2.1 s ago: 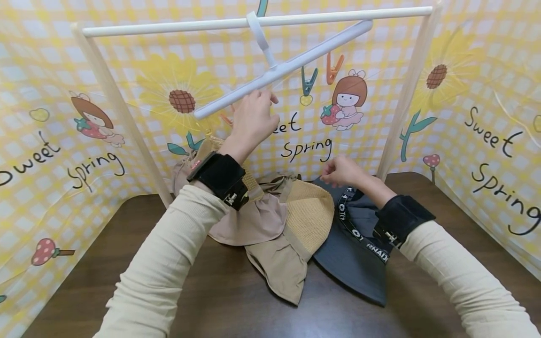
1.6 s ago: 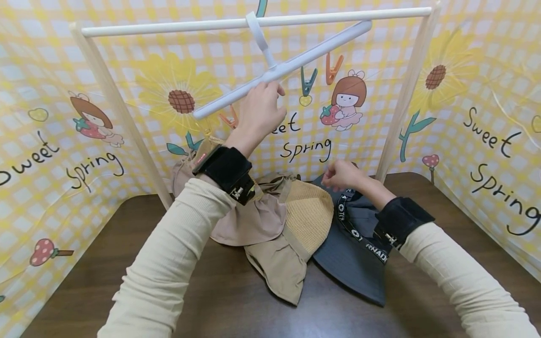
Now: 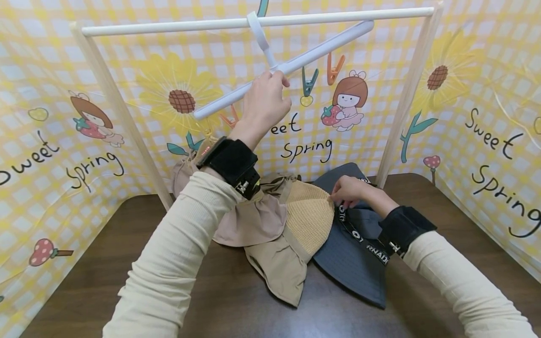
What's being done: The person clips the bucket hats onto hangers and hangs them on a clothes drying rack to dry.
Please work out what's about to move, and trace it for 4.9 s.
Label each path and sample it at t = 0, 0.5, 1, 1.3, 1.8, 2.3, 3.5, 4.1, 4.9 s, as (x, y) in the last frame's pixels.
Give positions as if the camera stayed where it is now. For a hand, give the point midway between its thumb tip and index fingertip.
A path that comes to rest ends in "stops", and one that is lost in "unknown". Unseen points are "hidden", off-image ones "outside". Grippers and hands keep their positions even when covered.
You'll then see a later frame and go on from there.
straw hat with khaki brim: (290, 238) (290, 238) (290, 238) (289, 237) (302, 224) (309, 212) (311, 198) (312, 190) (319, 176)
left hand: (277, 93) (281, 87) (281, 78) (281, 79) (279, 74) (281, 71) (279, 74) (278, 77) (278, 78)
right hand: (322, 199) (319, 203) (319, 204) (318, 199) (316, 177) (311, 159) (300, 140) (297, 126) (296, 111)

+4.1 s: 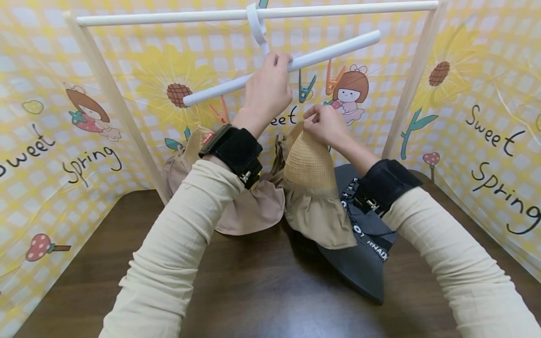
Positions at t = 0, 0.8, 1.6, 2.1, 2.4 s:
straw hat with khaki brim: (313, 186) (319, 173) (319, 172) (321, 166) (323, 162)
left hand: (279, 71) (278, 72) (286, 87) stops
right hand: (297, 121) (297, 106) (296, 103) (299, 95) (299, 91)

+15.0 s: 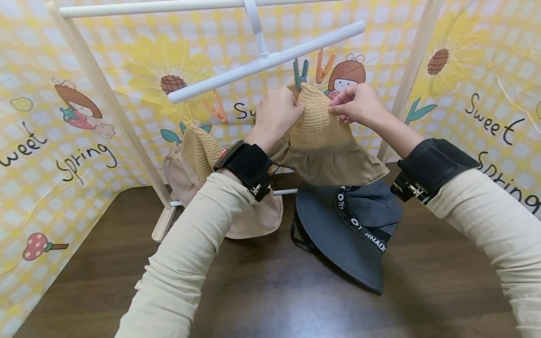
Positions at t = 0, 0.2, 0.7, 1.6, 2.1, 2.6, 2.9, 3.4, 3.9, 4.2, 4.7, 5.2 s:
left hand: (288, 111) (289, 111) (289, 108) (285, 105) (285, 104) (286, 98) (286, 94) (294, 84) (295, 71) (294, 66) (289, 63) (289, 60)
right hand: (321, 111) (325, 111) (331, 113) (349, 133) (363, 151) (373, 172) (377, 181) (381, 191) (383, 196) (383, 195) (384, 199) (383, 203)

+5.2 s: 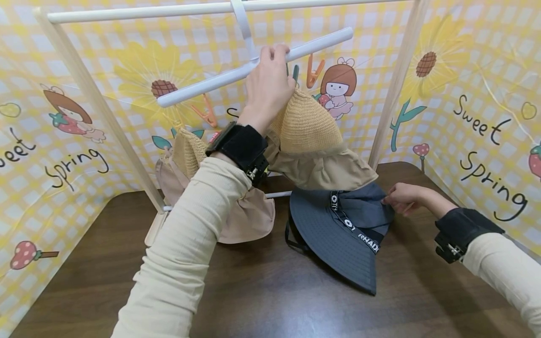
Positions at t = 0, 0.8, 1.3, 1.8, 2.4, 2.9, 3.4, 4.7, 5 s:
dark gray bucket hat with lettered band: (342, 231) (344, 229) (347, 225) (355, 221) (364, 215) (365, 213) (366, 209) (370, 197) (372, 193)
left hand: (279, 64) (279, 64) (278, 67) (286, 64) (289, 68) stops
right hand: (375, 204) (378, 196) (373, 185) (372, 170) (367, 157) (363, 153) (358, 148) (344, 135) (342, 133)

